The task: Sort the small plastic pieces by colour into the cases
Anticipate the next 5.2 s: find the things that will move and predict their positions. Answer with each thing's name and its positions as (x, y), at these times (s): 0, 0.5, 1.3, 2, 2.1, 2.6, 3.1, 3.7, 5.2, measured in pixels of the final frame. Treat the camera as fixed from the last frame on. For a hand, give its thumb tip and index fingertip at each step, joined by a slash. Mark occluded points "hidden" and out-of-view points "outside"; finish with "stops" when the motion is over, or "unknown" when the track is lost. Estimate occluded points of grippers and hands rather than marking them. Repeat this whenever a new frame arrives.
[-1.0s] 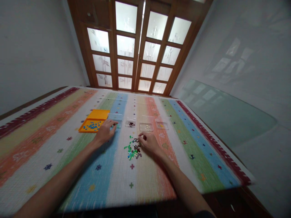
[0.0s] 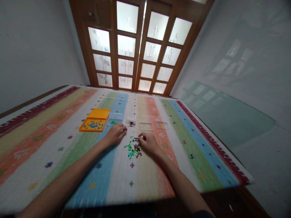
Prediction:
small blue plastic piece: (126, 130) (104, 122) hidden hidden hidden hidden hidden hidden hidden
small green plastic piece: (131, 137) (131, 137) (130, 138) (130, 135) (128, 131) (117, 121) hidden hidden hidden
left hand: (125, 131)/(126, 132) (110, 121)/(110, 121) (130, 139)/(132, 139) (131, 136)/(131, 138) (128, 133)/(128, 135) (118, 120)/(119, 121) (115, 121)/(119, 121) (129, 139)/(131, 139) (129, 143)/(132, 142)

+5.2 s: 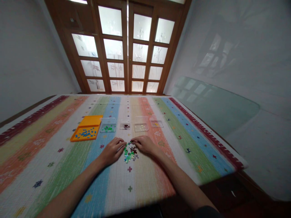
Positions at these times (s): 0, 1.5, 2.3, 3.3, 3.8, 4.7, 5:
small brown plastic piece: (131, 141) (125, 126) hidden hidden hidden hidden hidden
small brown plastic piece: hidden hidden (131, 142) (133, 142) (127, 127) hidden hidden
left hand: (125, 147)/(128, 145) (119, 143)/(121, 143) (121, 146)/(122, 148) stops
right hand: (134, 143)/(130, 142) (127, 127)/(127, 128) (133, 145)/(131, 144) (135, 143)/(134, 143) (129, 129)/(128, 130) (137, 143)/(134, 144) (136, 143)/(134, 143)

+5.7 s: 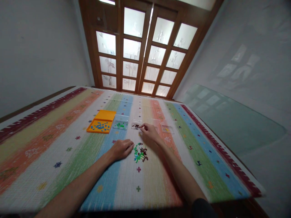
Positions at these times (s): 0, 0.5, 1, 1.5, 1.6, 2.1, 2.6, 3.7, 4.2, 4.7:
small brown plastic piece: hidden hidden hidden (140, 144) (140, 142) (135, 125) hidden hidden hidden hidden
right hand: (141, 129)/(140, 129) (142, 127)/(139, 127) (142, 146)/(140, 144) (141, 144)/(139, 144) (140, 142)/(139, 142) (136, 126)/(134, 126) (142, 137)/(140, 136) (141, 128)/(140, 128) (143, 130)/(141, 129) (149, 151)/(144, 150)

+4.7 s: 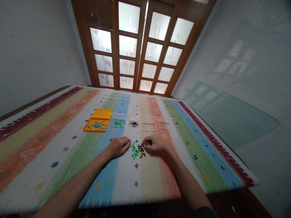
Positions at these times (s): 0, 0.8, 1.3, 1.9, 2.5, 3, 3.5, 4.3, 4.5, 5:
small brown plastic piece: hidden hidden hidden hidden hidden hidden (140, 144) (137, 123) hidden hidden
right hand: (147, 148)/(142, 147) (145, 147)/(142, 148) (144, 146)/(142, 148) (144, 148)/(142, 149) (144, 144)/(143, 144) (144, 147)/(141, 146) (143, 146)/(140, 146) (138, 124)/(137, 123) (142, 128)/(140, 125) (145, 137)/(142, 137)

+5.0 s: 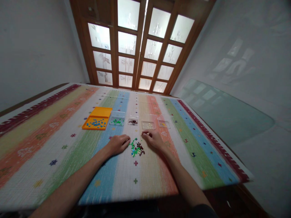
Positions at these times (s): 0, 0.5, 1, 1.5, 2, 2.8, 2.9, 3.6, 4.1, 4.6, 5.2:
small brown plastic piece: hidden hidden hidden hidden hidden (139, 144) (139, 144) (139, 140) (135, 121) hidden hidden
right hand: (144, 135)/(142, 135) (140, 130)/(139, 131) (137, 123)/(135, 122) (143, 140)/(140, 140) (142, 146)/(137, 145) (141, 146)/(138, 147) (141, 145)/(138, 147) (141, 139)/(140, 140) (136, 122)/(135, 123) (139, 122)/(137, 121) (144, 137)/(143, 137)

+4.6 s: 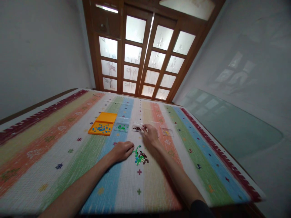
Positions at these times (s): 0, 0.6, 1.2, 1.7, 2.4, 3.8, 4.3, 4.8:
left hand: (133, 148)/(133, 150) (133, 148)/(133, 150) (133, 149)/(133, 150) (133, 148)/(133, 150) (133, 149)/(134, 151) (138, 153)/(138, 155) (134, 143)/(136, 145) (133, 143)/(135, 144)
right hand: (142, 128)/(141, 127) (148, 145)/(146, 145) (146, 145)/(144, 143) (140, 131)/(138, 131) (142, 144)/(140, 144) (140, 128)/(138, 128) (138, 141)/(137, 143) (135, 143)/(135, 145)

